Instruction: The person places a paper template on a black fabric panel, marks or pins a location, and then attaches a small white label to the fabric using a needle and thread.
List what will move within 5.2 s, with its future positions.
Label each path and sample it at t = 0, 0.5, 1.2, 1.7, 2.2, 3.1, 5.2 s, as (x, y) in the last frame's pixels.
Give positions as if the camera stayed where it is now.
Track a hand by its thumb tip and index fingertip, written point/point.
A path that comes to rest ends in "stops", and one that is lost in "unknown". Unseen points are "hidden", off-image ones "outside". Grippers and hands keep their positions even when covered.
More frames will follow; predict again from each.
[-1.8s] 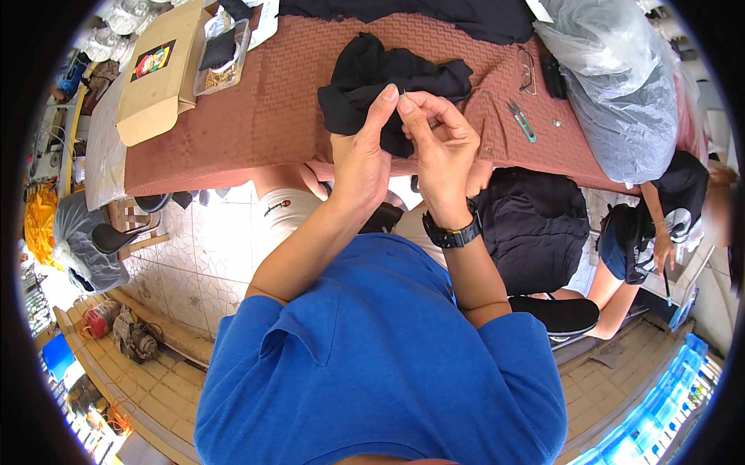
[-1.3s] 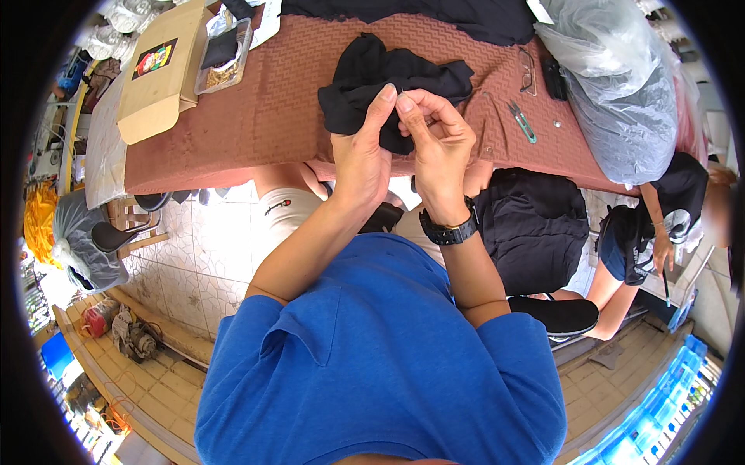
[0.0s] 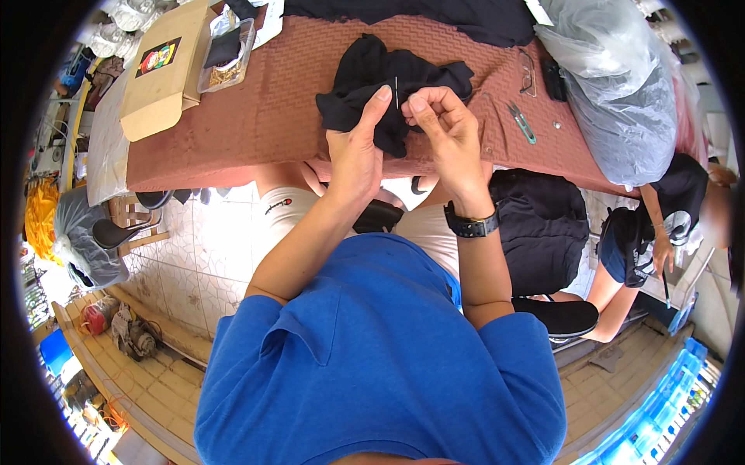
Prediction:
black fabric garment: (388, 84) (382, 89) (374, 88) (375, 81) (376, 84) (383, 94) (359, 91)
sewing needle with thread: (397, 92) (405, 92) (400, 88) (393, 81) (386, 76) hidden (368, 86)
left hand: (385, 94)/(381, 85) (402, 106)/(399, 93) (392, 102)/(391, 93) (380, 89)/(382, 87) (377, 92)/(376, 83) (371, 117)/(369, 112) (354, 93)/(365, 86)
right hand: (412, 99)/(410, 100) (421, 80)/(422, 75) (411, 70)/(415, 68) (389, 115)/(389, 108) (391, 99)/(396, 83) outside/(580, 0) (389, 87)/(379, 76)

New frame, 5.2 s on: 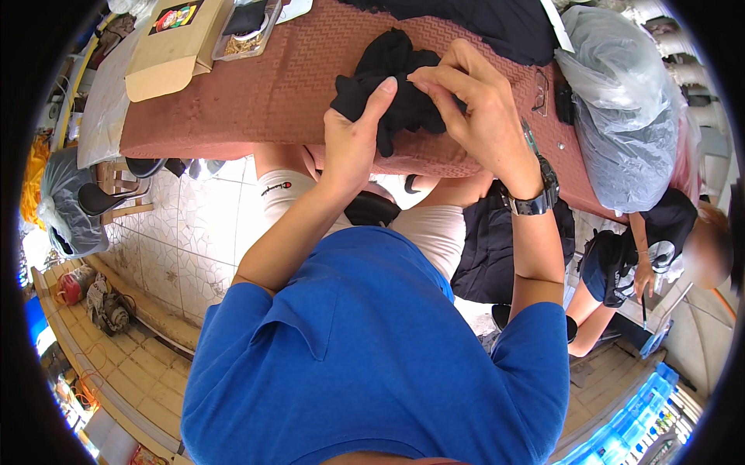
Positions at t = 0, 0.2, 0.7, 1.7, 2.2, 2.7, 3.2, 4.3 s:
black fabric garment: (393, 84) (393, 82) (394, 87) (408, 82) (419, 82) (394, 82) (404, 80) (405, 87)
left hand: (391, 85)/(400, 79) (405, 92)/(406, 83) (408, 92)/(409, 87) (373, 109)/(387, 100) (407, 76)/(405, 69) (326, 68)/(356, 72) (381, 84)/(382, 79) (376, 96)/(374, 93)
right hand: (427, 86)/(421, 73) (414, 77)/(419, 58) (415, 77)/(411, 61) (437, 93)/(431, 76) (400, 32)/(391, 36) (424, 85)/(421, 79) (402, 101)/(405, 80) (373, 264)/(381, 254)

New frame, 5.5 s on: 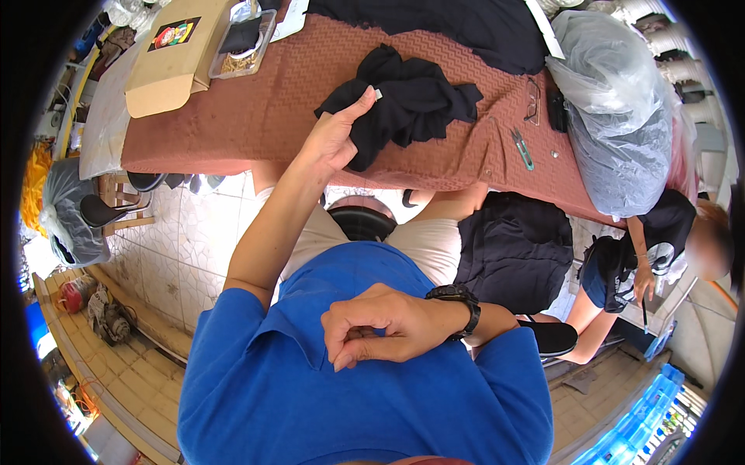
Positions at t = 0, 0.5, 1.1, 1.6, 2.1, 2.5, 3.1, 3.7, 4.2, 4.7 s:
left hand: (375, 87)/(380, 93) (381, 97)/(391, 98) (385, 101)/(391, 98) (385, 100)/(390, 99) (382, 98)/(388, 98) (381, 99)/(387, 101) (381, 99)/(389, 100) (381, 101)/(387, 101) (380, 102)/(389, 103) (383, 108)/(389, 102)
right hand: (344, 369)/(338, 362) (379, 175)/(377, 168) (394, 126)/(399, 115) (394, 125)/(397, 116) (395, 126)/(397, 118) (396, 128)/(399, 117) (396, 128)/(400, 117) (395, 128)/(398, 117) (395, 126)/(398, 118) (397, 129)/(405, 115)

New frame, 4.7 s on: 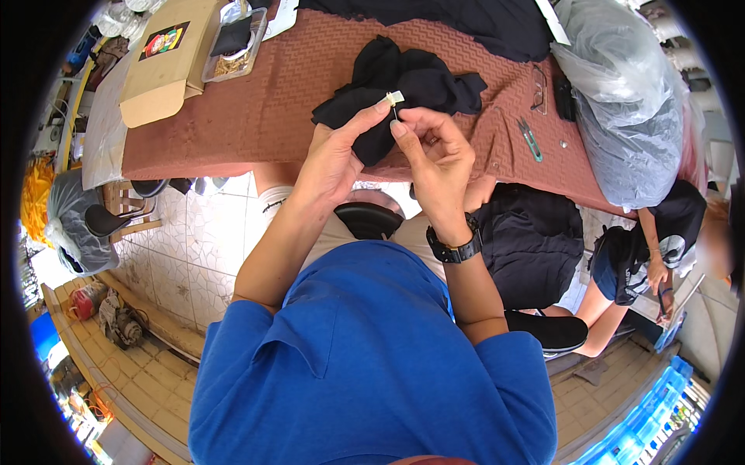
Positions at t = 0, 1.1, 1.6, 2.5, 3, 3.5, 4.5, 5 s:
black fabric garment: (398, 87) (392, 97) (399, 85) (402, 84) (404, 86) (402, 86) (385, 97) (391, 98)
left hand: (379, 104)/(386, 96) (363, 99)/(358, 105) (378, 95)/(383, 91) (380, 94)/(386, 92) (379, 96)/(386, 96) (372, 97)/(382, 96) (382, 107)/(378, 100) (365, 99)/(362, 102)
right hand: (395, 125)/(404, 110) (502, 293)/(507, 289) (396, 121)/(399, 113) (396, 119)/(398, 107) (396, 117)/(398, 109) (392, 120)/(399, 109) (418, 47)/(417, 44) (472, 216)/(492, 173)

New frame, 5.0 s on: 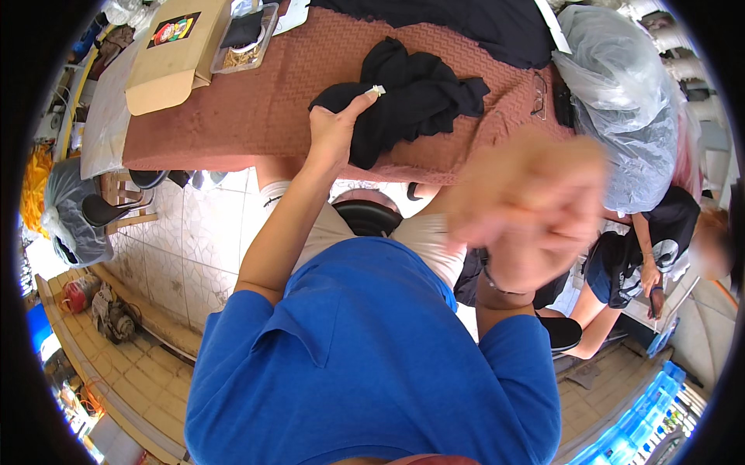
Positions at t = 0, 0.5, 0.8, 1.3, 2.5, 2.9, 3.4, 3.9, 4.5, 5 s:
black fabric garment: (399, 98) (406, 84) (408, 84) (411, 85) (414, 87) (399, 89) (400, 97) (394, 87) (392, 87) (380, 84)
left hand: (374, 97)/(370, 100) (380, 88)/(389, 87) (384, 90)/(393, 86) (386, 90)/(393, 88) (397, 95)/(400, 90) (402, 100)/(402, 93) (378, 84)/(372, 93) (381, 84)/(384, 80) (388, 86)/(389, 81) (392, 83)/(390, 87)
right hand: (494, 201)/(511, 164) (400, 113)/(403, 105) (403, 113)/(404, 102) (406, 111)/(404, 103) (412, 111)/(414, 101) (417, 94)/(417, 87) (580, 71)/(566, 54) (410, 100)/(409, 89) stops

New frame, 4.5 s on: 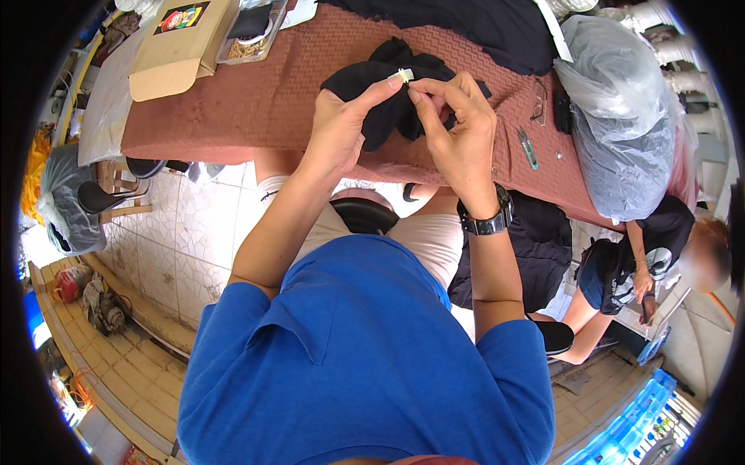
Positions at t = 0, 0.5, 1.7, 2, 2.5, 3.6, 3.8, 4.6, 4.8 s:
black fabric garment: (398, 85) (387, 81) (401, 100) (399, 102) (408, 93) (408, 104) (409, 104) (416, 90) (417, 90)
sewing needle with thread: (409, 86) (405, 88) (378, 104) (372, 108) hidden hidden hidden (399, 100) (400, 96)
left hand: (395, 83)/(395, 79) (399, 81)/(397, 84) (350, 96)/(368, 108) (354, 103)/(371, 105) (356, 119)/(371, 116) (392, 106)/(392, 99) (378, 96)/(399, 99) (389, 84)/(397, 103) (385, 86)/(404, 97)
right hand: (418, 97)/(417, 84) (414, 97)/(414, 85) (367, 168)/(343, 157) (403, 132)/(408, 115) (362, 142)/(360, 135) (263, 354)/(261, 343) (262, 350)/(265, 339) (394, 114)/(397, 103) (396, 113)/(400, 103)

